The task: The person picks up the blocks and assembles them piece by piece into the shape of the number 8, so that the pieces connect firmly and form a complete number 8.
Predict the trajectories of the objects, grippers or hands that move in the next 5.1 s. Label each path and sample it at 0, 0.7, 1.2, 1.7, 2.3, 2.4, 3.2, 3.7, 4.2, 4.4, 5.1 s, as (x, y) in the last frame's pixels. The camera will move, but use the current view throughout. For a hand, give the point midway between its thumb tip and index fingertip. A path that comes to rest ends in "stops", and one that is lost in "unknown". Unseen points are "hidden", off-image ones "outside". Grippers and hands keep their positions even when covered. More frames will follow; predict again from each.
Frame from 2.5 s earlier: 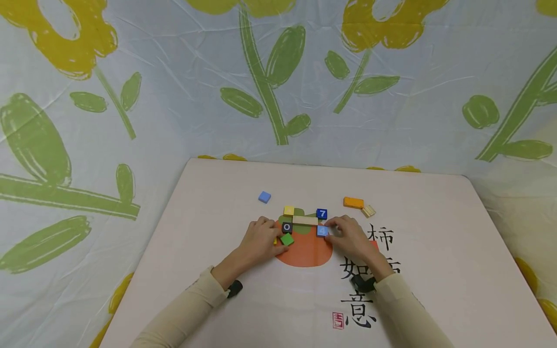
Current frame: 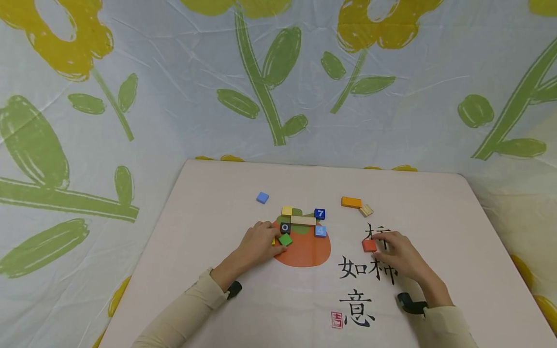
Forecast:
red square block: (369, 246) (368, 244) (349, 245) (329, 246) (322, 245) stops
right hand: (375, 247) (373, 247) (354, 247) (334, 249) (327, 249) stops

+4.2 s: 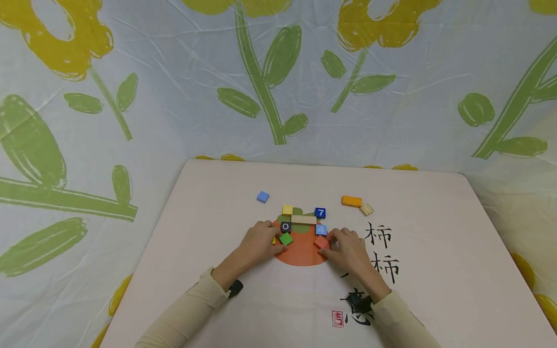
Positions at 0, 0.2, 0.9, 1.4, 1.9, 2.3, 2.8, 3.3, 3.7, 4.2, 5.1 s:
yellow block with red stripes: (273, 241) (273, 241) (273, 241) (273, 241) (273, 241) (273, 241) (264, 240) (263, 239) (263, 240) (270, 239) (302, 244)
left hand: (285, 245) (285, 245) (284, 245) (285, 246) (276, 242) (263, 241) (261, 242) (260, 242) (260, 242) (268, 241) (300, 245)

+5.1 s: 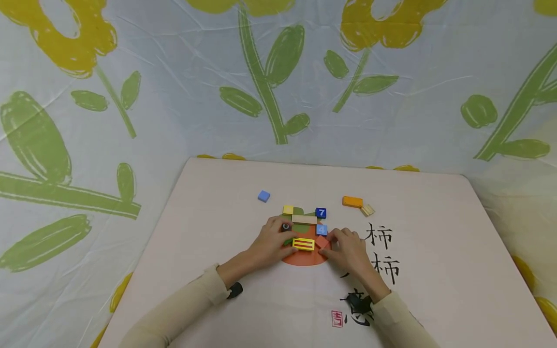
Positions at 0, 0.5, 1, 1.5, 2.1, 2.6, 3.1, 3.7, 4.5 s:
right hand: (326, 247) (325, 247) (325, 247) (325, 247) (327, 246) (344, 228) (363, 216) (374, 212) (373, 214)

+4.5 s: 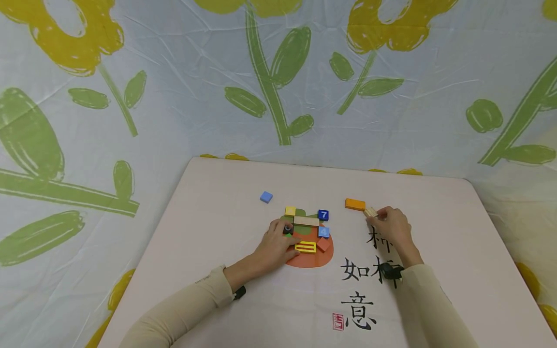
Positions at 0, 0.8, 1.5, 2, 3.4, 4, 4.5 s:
small natural wood block: (370, 212) (347, 201) (327, 200) (323, 202) stops
left hand: (302, 248) (301, 249) (301, 249) (302, 250) (301, 250) (302, 248) (281, 212)
right hand: (376, 216) (353, 204) (331, 203) stops

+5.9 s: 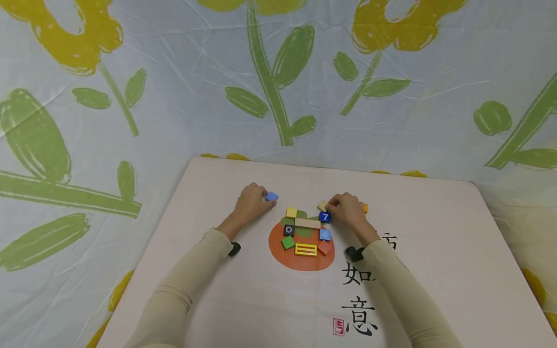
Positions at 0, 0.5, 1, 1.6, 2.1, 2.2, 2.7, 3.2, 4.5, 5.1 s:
plain light blue square block: (272, 196) (285, 197) (290, 197) (292, 201) stops
left hand: (272, 200) (284, 200) (289, 200) stops
right hand: (330, 207) (330, 207) (330, 206) (330, 207) (330, 207) (330, 207) (330, 206) (330, 206) (352, 200) (361, 202)

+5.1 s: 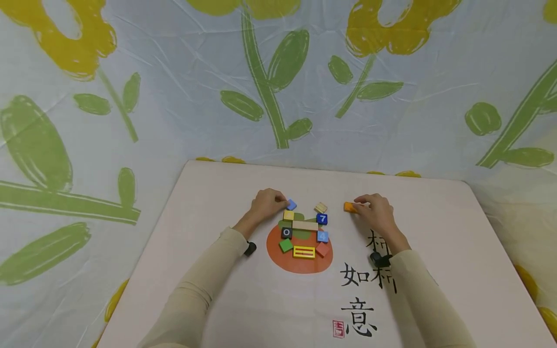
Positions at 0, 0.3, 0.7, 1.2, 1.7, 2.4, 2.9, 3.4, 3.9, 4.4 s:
orange rectangular block: (352, 207) (351, 205) (352, 203) (354, 209) (354, 209) (326, 199) (311, 201) (305, 201) stops
right hand: (357, 203) (357, 203) (357, 206) (357, 209) (356, 209) (331, 201) (314, 202) (309, 202) stops

